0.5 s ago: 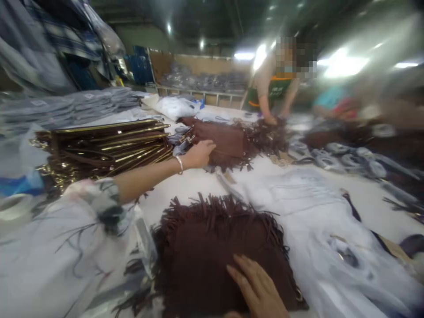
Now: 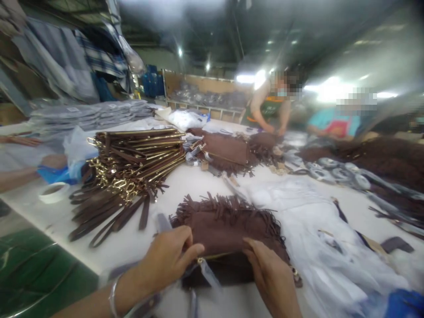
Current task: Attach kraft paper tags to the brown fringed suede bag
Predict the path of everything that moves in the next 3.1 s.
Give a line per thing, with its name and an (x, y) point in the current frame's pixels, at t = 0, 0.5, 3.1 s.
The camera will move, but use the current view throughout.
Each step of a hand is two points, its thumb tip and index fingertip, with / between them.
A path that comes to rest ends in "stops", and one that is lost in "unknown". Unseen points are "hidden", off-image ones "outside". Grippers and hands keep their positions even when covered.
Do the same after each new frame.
brown fringed suede bag: (227, 233) (227, 234) (237, 236)
left hand: (200, 243)/(189, 250) (182, 252)/(191, 248) (170, 241)/(179, 228)
right hand: (253, 252)/(246, 242) (252, 255)/(246, 244) (259, 262)/(253, 249)

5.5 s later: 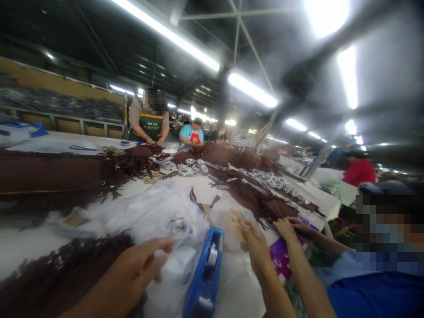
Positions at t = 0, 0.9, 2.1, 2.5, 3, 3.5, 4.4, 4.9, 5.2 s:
kraft paper tag with string: (237, 226) (127, 268) (79, 309) outside outside outside outside outside outside
right hand: (243, 222)/(238, 221) (131, 250)/(135, 258) (94, 262)/(96, 251) outside outside unknown

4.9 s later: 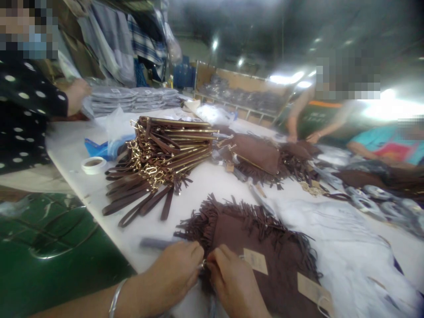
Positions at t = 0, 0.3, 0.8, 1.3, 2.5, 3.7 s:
kraft paper tag with string: (255, 261) (255, 261) (254, 261) (254, 262) (231, 241) (210, 254)
left hand: (195, 269)/(200, 269) (196, 270)/(201, 271) (196, 264)/(199, 266) (189, 260)/(196, 263) (211, 255)/(207, 259) (206, 249)/(206, 229)
right hand: (216, 264)/(209, 267) (215, 264)/(206, 268) (214, 267)/(207, 272) (216, 266)/(208, 263) (220, 253)/(217, 260) (224, 248)/(220, 247)

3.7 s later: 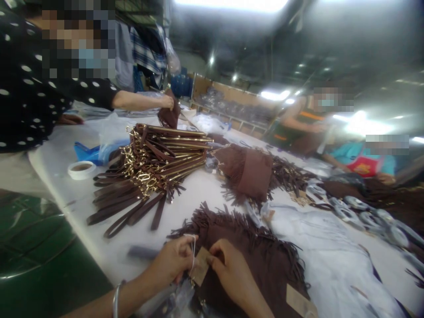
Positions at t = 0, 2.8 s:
left hand: (197, 261)/(197, 239) outside
right hand: (215, 259)/(211, 258) outside

